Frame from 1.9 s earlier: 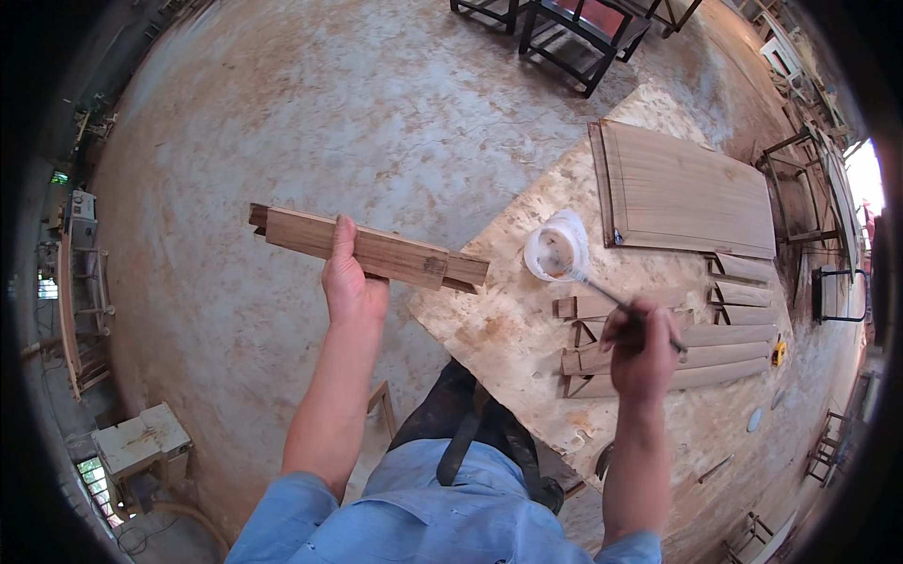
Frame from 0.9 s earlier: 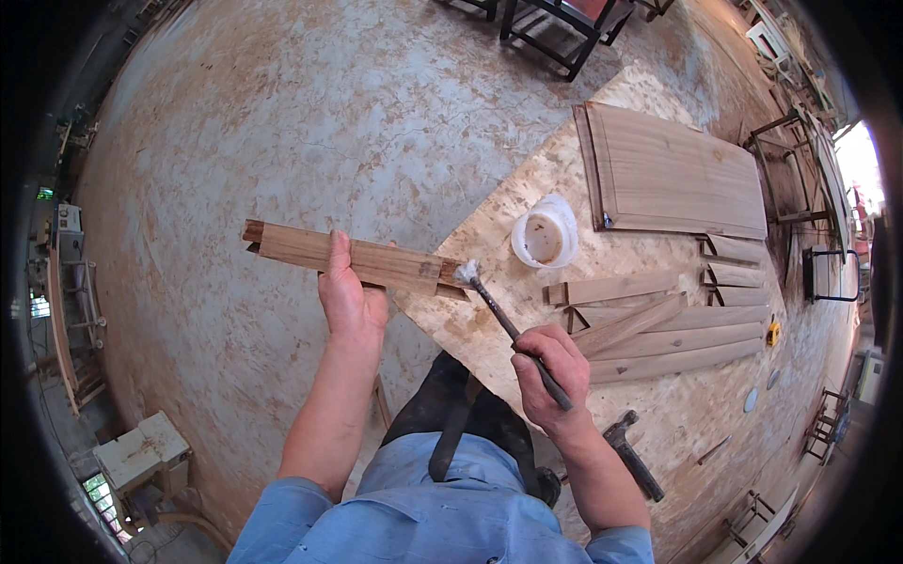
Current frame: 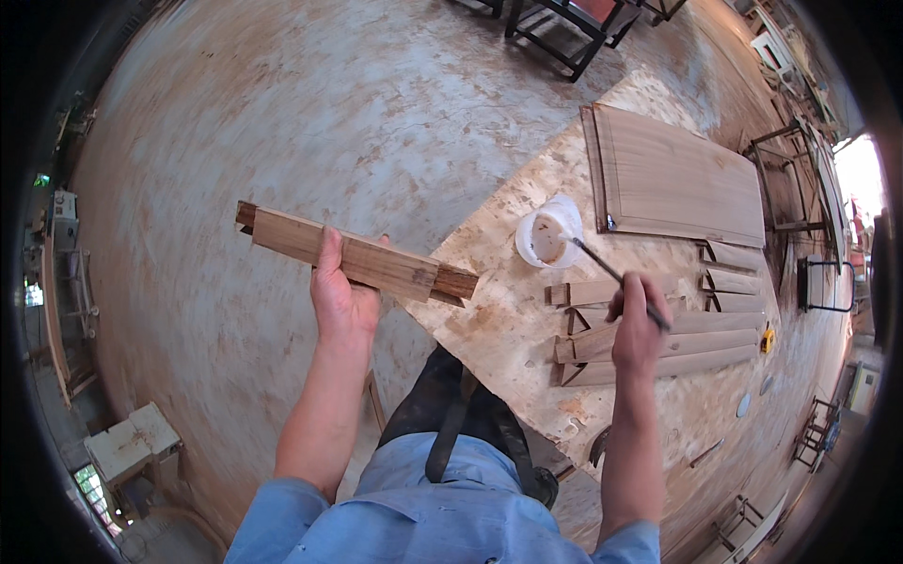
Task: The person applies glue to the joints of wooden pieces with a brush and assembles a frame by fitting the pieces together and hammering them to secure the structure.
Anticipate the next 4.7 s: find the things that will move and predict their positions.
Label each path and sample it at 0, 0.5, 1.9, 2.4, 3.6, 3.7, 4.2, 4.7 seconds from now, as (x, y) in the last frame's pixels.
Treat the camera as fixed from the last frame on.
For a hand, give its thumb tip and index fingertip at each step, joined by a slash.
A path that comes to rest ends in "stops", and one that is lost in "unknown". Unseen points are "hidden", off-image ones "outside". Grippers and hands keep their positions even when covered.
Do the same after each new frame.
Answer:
short mitred wooden rail: (356, 255) (320, 388) outside (382, 542) (397, 506) stops
black-handled glue brush: (618, 279) (588, 245) stops
claw hammer: (600, 448) (600, 448) (567, 493) (468, 493) (425, 464) (422, 467) (399, 504) (394, 519)
left hand: (323, 230)/(338, 233) (279, 382)/(302, 367) outside/(364, 563) (390, 539)/(380, 539) (403, 506)/(396, 502) stops
right hand: (628, 281)/(620, 282) (674, 325)/(663, 324) (555, 493)/(565, 492) (465, 495)/(470, 493) (431, 471)/(431, 469) (427, 475)/(428, 472) (407, 507)/(400, 499) (403, 522)/(402, 511)

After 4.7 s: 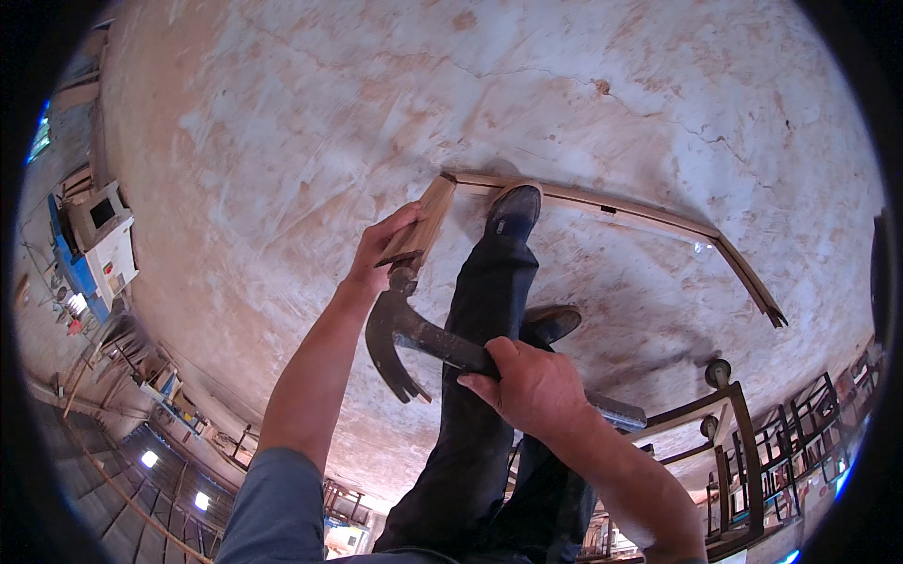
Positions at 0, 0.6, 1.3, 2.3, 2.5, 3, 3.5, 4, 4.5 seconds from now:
claw hammer: (480, 360) (475, 332) (467, 326) (621, 530) (616, 559) outside outside stops
left hand: (412, 244)/(421, 214) (414, 240)/(420, 206) (418, 234)/(420, 206) (370, 408)/(361, 369) (370, 429)/(366, 388) (579, 252)/(623, 180) (713, 457)/(745, 398) (738, 513)/(783, 451) (736, 544)/(771, 504)
right hand: (467, 382)/(501, 363) (454, 357)/(494, 342) (450, 352)/(490, 332) (601, 530)/(609, 530) (595, 555)/(601, 553) outside outside (670, 544)/(671, 531) (677, 555)/(681, 550)

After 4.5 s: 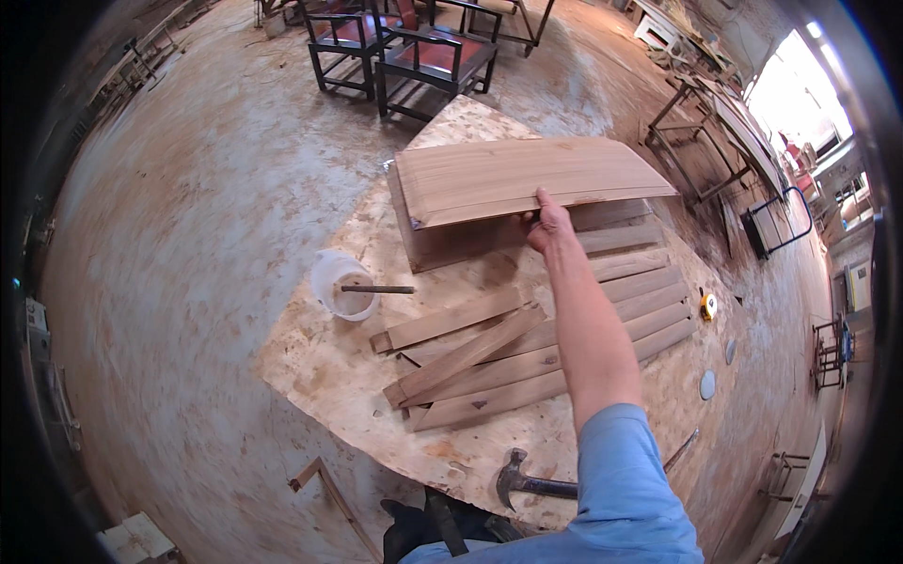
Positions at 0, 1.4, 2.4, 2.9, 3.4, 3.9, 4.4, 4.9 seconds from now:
claw hammer: (550, 488) (578, 473) outside (291, 560) (288, 558) stops
wide wooden panel: (529, 176) outside outside outside outside outside outside outside
right hand: (536, 187)/(527, 188) (586, 459)/(589, 437) (345, 548)/(344, 538) (313, 552)/(304, 547) (314, 547)/(306, 544) (311, 547)/(303, 545) (298, 543)/(296, 538) (297, 538)/(296, 533)

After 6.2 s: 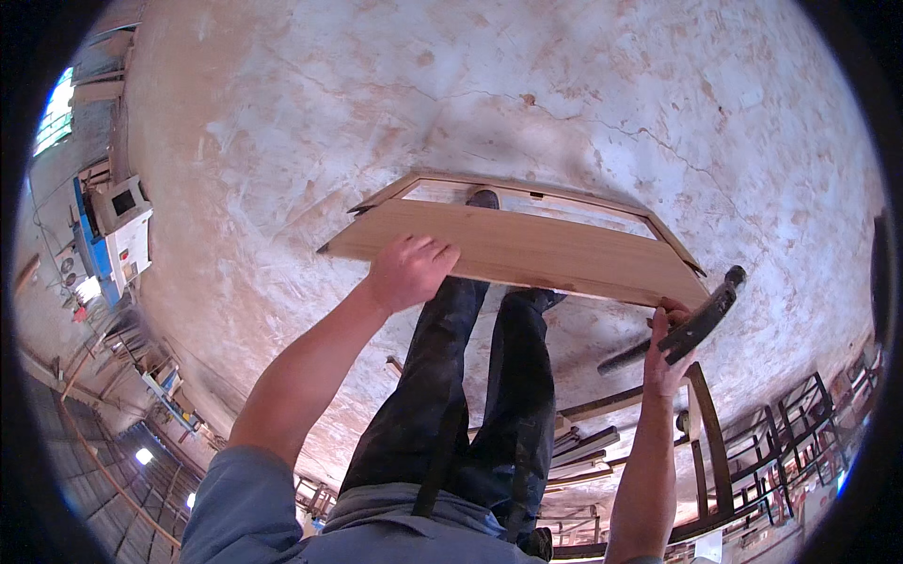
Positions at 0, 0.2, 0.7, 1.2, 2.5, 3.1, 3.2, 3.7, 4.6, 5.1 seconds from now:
claw hammer: (677, 334) (651, 308) (634, 302) (587, 322) (588, 290) (576, 430) (573, 458) (534, 556) (544, 541) (544, 541)
wide wooden panel: (522, 250) (531, 232) (523, 230) (534, 217) (545, 212) (560, 206) (568, 208) (568, 199) stops
wooden crosspiece with tenons: hidden hidden hidden hidden hidden hidden hidden (647, 563) (658, 560) outside
left hand: (444, 262)/(453, 249) (449, 242)/(456, 230) (468, 236)/(476, 222) (462, 217)/(467, 209) (446, 213)/(456, 201) (476, 223)/(482, 187) (478, 229)/(489, 188) (401, 170)/(421, 131) outside outside/(712, 550)
right hand: (658, 312)/(662, 318) (639, 292)/(643, 293) (621, 283)/(625, 285) (568, 321)/(578, 320) (575, 300)/(583, 303) (565, 428)/(569, 428) (566, 461)/(569, 460) (547, 554)/(546, 555) (651, 554)/(655, 551) outside/(666, 557)

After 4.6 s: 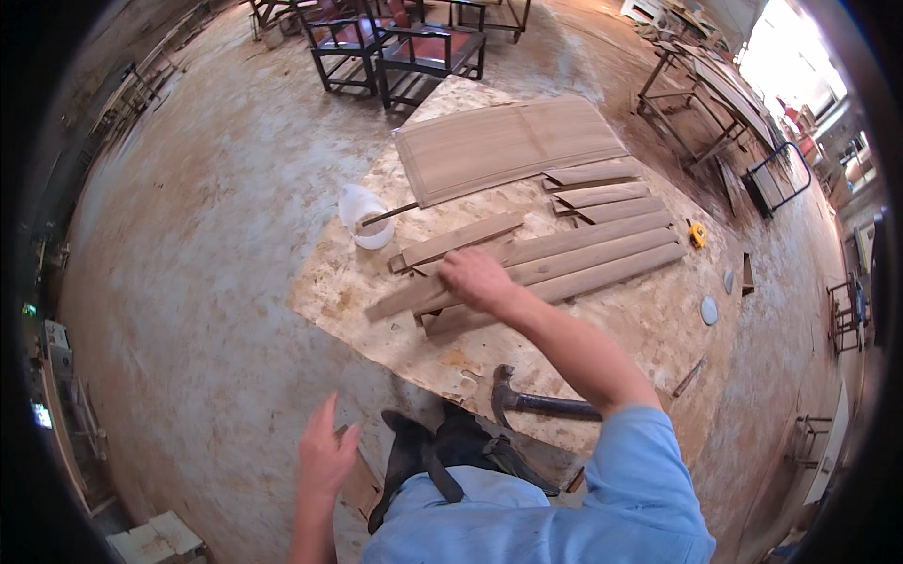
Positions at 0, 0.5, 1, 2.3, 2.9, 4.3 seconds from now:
black-handled glue brush: (388, 214) (388, 214) (386, 214) (418, 257) (418, 273) (422, 217)
wooden crosspiece with tenons: (437, 286) (332, 316) (314, 319) (336, 344) (335, 334) (246, 289)
left hand: (357, 429)/(331, 394) (336, 370)/(318, 349) (311, 358)/(326, 345) (329, 369)/(348, 372) (337, 378)/(314, 356) (245, 295)/(252, 286)
right hand: (454, 286)/(450, 279) (438, 244)/(449, 232) (391, 216)/(393, 216) (443, 237)/(436, 250) (435, 268)/(430, 275) (410, 208)/(410, 216)

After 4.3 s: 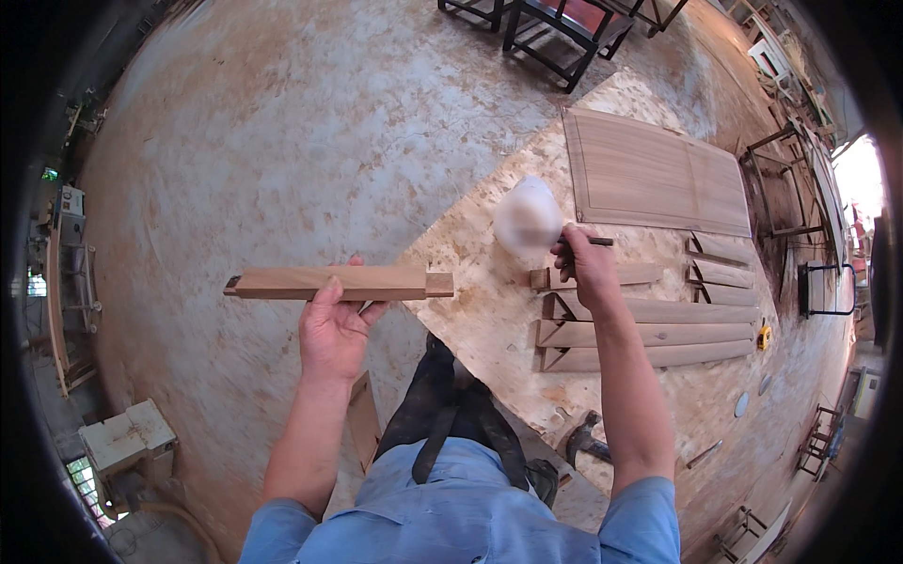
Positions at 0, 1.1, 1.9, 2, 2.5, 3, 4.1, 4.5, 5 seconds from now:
black-handled glue brush: (581, 241) (568, 333) (536, 345) (526, 346) (518, 320) (560, 229) (560, 229) hidden hidden
claw hammer: (598, 448) (598, 448) (598, 448) (598, 448) (598, 448) (598, 448) (488, 486) (383, 510) (372, 496)
wooden crosspiece with tenons: (341, 283) (359, 307) (362, 294) (362, 292) (358, 278) (344, 289) (397, 507) (384, 501) (378, 489)
left hand: (333, 284)/(340, 264) (371, 324)/(357, 277) (359, 278)/(365, 278) (363, 277)/(368, 278) (358, 263)/(366, 267) (327, 284)/(342, 282) (387, 506)/(397, 500) (383, 498)/(390, 497) (382, 489)/(367, 484)
right hand: (572, 225)/(563, 230) (570, 330)/(565, 327) (537, 355)/(534, 349) (530, 353)/(525, 349) (529, 322)/(526, 321) (611, 247)/(601, 253) (498, 476)/(504, 470) (382, 506)/(391, 502) (377, 492)/(385, 487)

